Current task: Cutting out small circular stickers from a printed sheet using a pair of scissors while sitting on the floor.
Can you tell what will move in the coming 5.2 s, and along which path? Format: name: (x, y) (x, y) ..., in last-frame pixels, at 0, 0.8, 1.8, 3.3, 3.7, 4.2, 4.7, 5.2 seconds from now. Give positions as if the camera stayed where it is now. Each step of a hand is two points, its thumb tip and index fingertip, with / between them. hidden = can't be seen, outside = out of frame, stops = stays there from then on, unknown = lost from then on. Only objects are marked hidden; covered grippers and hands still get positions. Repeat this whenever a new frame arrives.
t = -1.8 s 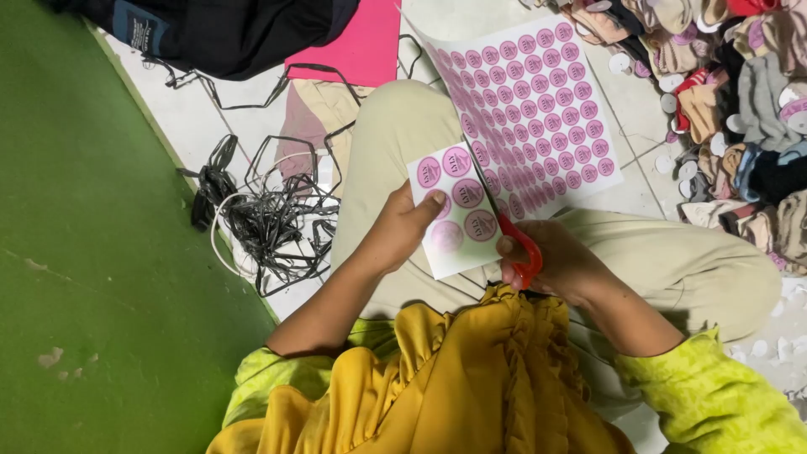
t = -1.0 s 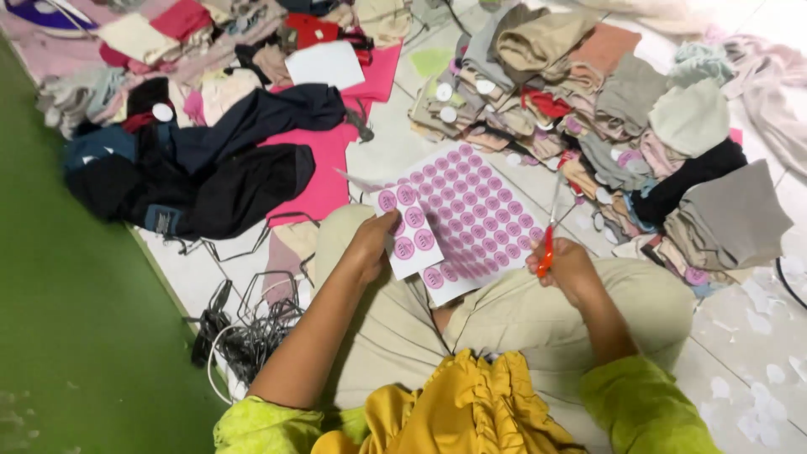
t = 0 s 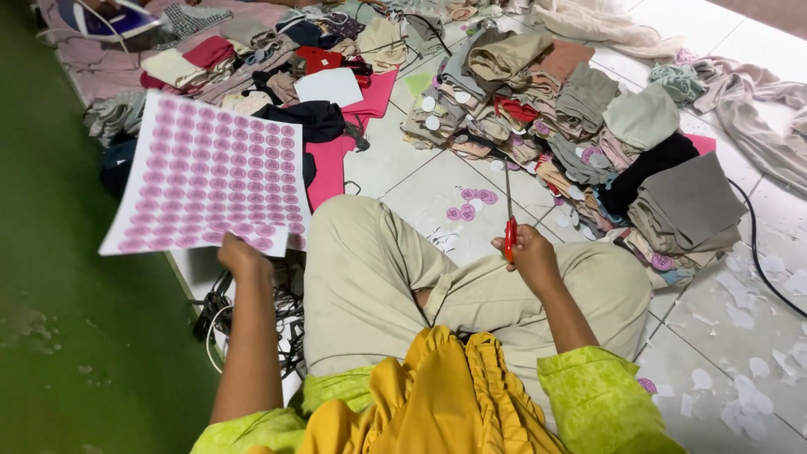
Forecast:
red-handled scissors: (511, 223) (551, 115) (516, 121) (473, 179) (470, 179) (470, 171) stops
small six-sticker piece: (256, 238) (442, 139) (486, 142) (438, 97) stops
left hand: (232, 236)/(231, 239) (423, 128)/(429, 122) (476, 140)/(478, 132) (442, 97)/(442, 111) stops
right hand: (495, 244)/(507, 237) (521, 143)/(528, 130) (503, 140)/(511, 124) (464, 194)/(464, 192) (460, 196)/(460, 195) (458, 190)/(464, 189) stops

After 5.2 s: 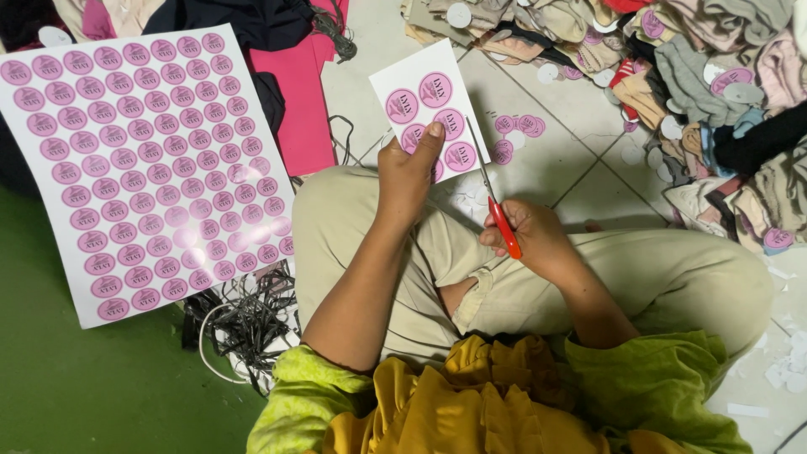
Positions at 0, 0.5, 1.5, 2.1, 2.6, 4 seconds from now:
red-handled scissors: (493, 202) (493, 203) (503, 191) (504, 191) (518, 188) (513, 194)
small six-sticker piece: (429, 113) (430, 115) (462, 127) (460, 126) (484, 144) (468, 164)
left hand: (444, 121)/(447, 142) (448, 124)/(448, 145) (473, 138)/(468, 161) (472, 138)/(468, 163) (497, 157)/(486, 177) (471, 164)/(466, 166)
right hand: (476, 239)/(486, 227) (476, 239)/(487, 231) (487, 221)/(493, 219) (485, 218)/(492, 218) (500, 208)/(500, 212) (493, 229)/(508, 222)

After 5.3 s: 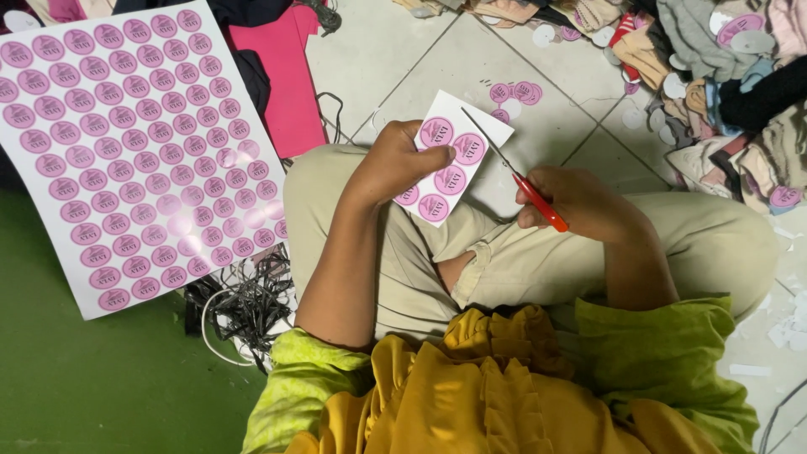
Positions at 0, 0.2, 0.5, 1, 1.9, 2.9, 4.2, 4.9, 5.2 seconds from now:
red-handled scissors: (518, 179) (528, 185) (535, 187) (523, 188) (513, 179) (628, 249) (711, 450) (627, 353) (569, 353)
small six-sticker piece: (444, 159) (441, 165) (439, 171) (443, 182) (442, 184) (557, 235) (603, 353) (541, 275) (502, 217)
left hand: (444, 160)/(445, 158) (443, 166)/(442, 166) (440, 169)/(442, 168) (451, 181)/(446, 179) (450, 181)/(448, 178) (545, 214)/(545, 190) (538, 298)/(535, 305) (548, 277)/(545, 273) (502, 214)/(506, 207)
right hand: (507, 230)/(529, 216) (519, 228)/(540, 212) (546, 217)/(550, 213) (514, 234)/(537, 216) (501, 225)/(530, 213) (570, 277)/(590, 261) outside/(660, 427) (563, 352)/(591, 333) (525, 354)/(547, 334)

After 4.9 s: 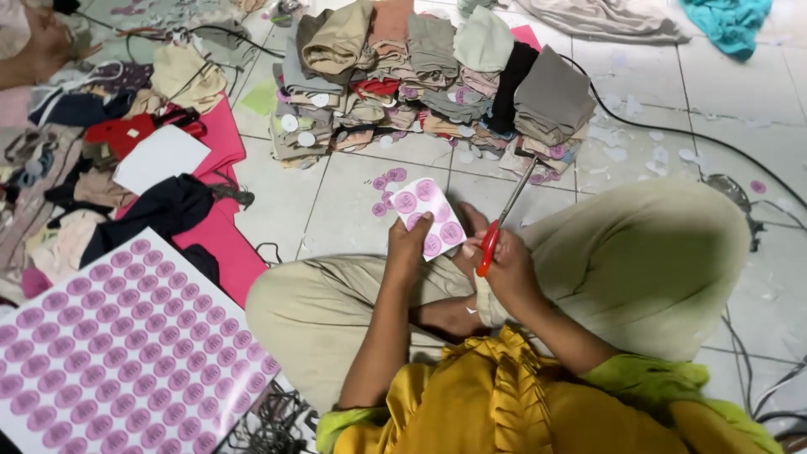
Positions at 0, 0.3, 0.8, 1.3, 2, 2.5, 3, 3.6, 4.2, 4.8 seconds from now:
red-handled scissors: (497, 227) (471, 250) (452, 260) (443, 267) (482, 313) (513, 224) (511, 220) (499, 220) (538, 206) (583, 200)
small six-sticker piece: (427, 218) (400, 215) (396, 214) (405, 227) (403, 214) (408, 223) (421, 225) (458, 209) (514, 211) (559, 194)
left hand: (430, 215)/(430, 217) (397, 211)/(400, 210) (395, 209)/(399, 209) (400, 219)/(405, 222) (398, 210)/(393, 213) (404, 218)/(403, 224) (419, 221)/(419, 229) (456, 206)/(456, 214) (495, 233)/(501, 224) (504, 223)/(526, 213)
right hand: (464, 248)/(479, 235) (446, 264)/(459, 254) (420, 288)/(440, 281) (423, 292)/(445, 289) (511, 301)/(513, 286) (510, 237)/(524, 223) (510, 242)/(522, 226) (495, 235)/(497, 234) (525, 224)/(546, 208) (561, 208)/(585, 197)

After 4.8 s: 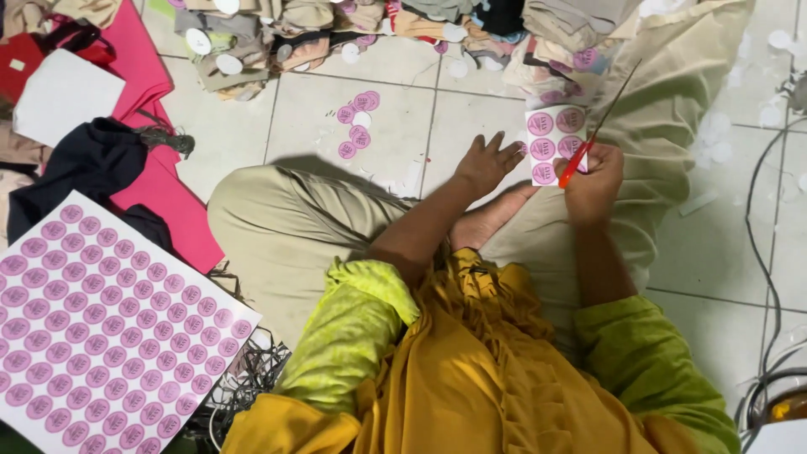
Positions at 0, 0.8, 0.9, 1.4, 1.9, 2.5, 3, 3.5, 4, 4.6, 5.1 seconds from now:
red-handled scissors: (584, 149) (465, 161) (460, 160) (477, 178) (490, 166) (502, 180) (455, 221) (453, 212) stops
small six-sticker piece: (556, 143) (439, 172) (432, 178) (415, 168) (439, 168) (419, 154) (415, 151) (428, 157) stops
left hand: (494, 171)/(520, 155) (423, 212)/(434, 171) (427, 211)/(430, 183) (419, 171)/(420, 169) (436, 176)/(436, 177) (413, 171)/(417, 171) (410, 166)/(416, 172) (418, 174)/(425, 179) stops
right hand: (557, 161)/(586, 145) (453, 188)/(466, 158) (445, 191)/(461, 160) (452, 201)/(464, 186) (465, 193)/(477, 179) (471, 205)/(493, 179) (439, 249)/(447, 235) (442, 237)/(448, 230) (442, 237)/(448, 230) (444, 237)/(448, 232) (445, 233)/(447, 226)

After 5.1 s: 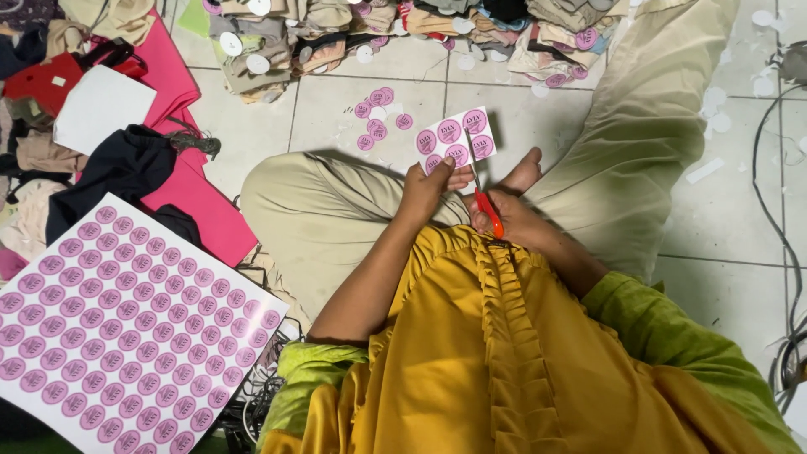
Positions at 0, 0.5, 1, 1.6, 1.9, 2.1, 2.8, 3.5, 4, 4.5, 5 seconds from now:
right hand: (472, 217)/(473, 212) (471, 217)/(473, 212) (471, 218)/(474, 212) (469, 216)/(475, 213) (469, 216)/(476, 214) (469, 214)/(478, 214) (470, 212)/(481, 216) (471, 213)/(481, 218) (472, 198)/(473, 205) stops

